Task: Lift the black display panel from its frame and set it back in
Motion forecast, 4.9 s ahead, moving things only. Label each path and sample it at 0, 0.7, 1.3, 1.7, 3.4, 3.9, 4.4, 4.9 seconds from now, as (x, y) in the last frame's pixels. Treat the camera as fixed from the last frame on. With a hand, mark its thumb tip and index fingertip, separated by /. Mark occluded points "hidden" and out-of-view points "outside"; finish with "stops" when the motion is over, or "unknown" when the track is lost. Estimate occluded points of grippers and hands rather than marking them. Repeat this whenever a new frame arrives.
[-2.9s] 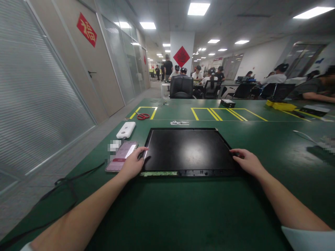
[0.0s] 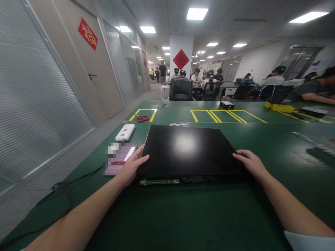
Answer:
black display panel: (187, 147) (199, 145) (245, 133) (264, 141) hidden (214, 138) (199, 144) (190, 149)
left hand: (152, 155)/(151, 142) (151, 155)/(150, 143) (155, 161)/(153, 148) (155, 162)/(154, 150) (156, 163)/(157, 152) (149, 154)/(146, 144) (152, 158)/(151, 146) (149, 158)/(152, 146)
right hand: (233, 154)/(234, 155) (247, 151)/(239, 147) (261, 147)/(273, 151) (267, 151)/(281, 154) unknown

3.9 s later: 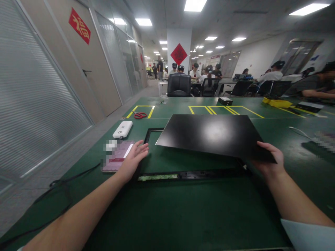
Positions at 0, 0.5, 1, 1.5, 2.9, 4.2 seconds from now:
black display panel: (212, 133) (197, 140) (188, 144) (187, 145) (186, 146) (186, 148)
left hand: (147, 150)/(144, 141) (150, 154)/(149, 142) (146, 154)/(149, 142) (145, 155)/(147, 143) (150, 157)/(149, 143) (148, 161)/(149, 149)
right hand: (255, 144)/(253, 140) (247, 147)/(245, 141) (234, 153)/(234, 145) (229, 154)/(229, 147) (228, 153)/(227, 145) (227, 155)/(226, 145)

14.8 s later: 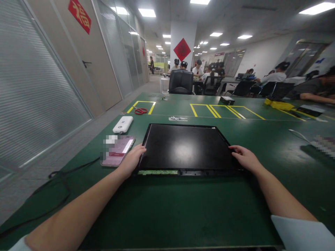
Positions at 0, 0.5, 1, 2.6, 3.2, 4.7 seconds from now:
black display panel: (185, 146) (186, 142) (186, 144) (186, 142) (195, 141) (265, 138)
right hand: (233, 153)/(228, 149) (233, 153)/(228, 150) (232, 153)/(227, 149) (232, 149)/(229, 145) (242, 146)/(239, 141) (270, 148)/(283, 151)

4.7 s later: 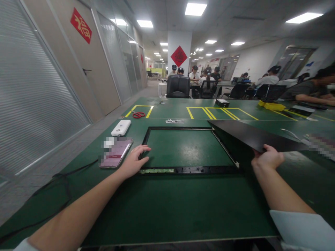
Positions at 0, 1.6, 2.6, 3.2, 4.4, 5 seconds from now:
black display panel: (254, 136) (241, 133) (196, 136) (189, 139) (185, 143) (184, 143)
left hand: (149, 157)/(151, 151) (143, 160)/(149, 151) (146, 148)/(146, 140) (148, 150)/(150, 140) (149, 154)/(150, 145) (148, 155)/(150, 148)
right hand: (261, 146)/(272, 148) (256, 148)/(262, 144) (245, 146)/(234, 136) (232, 150)/(228, 141) (224, 151)/(223, 145) (222, 155)/(220, 143)

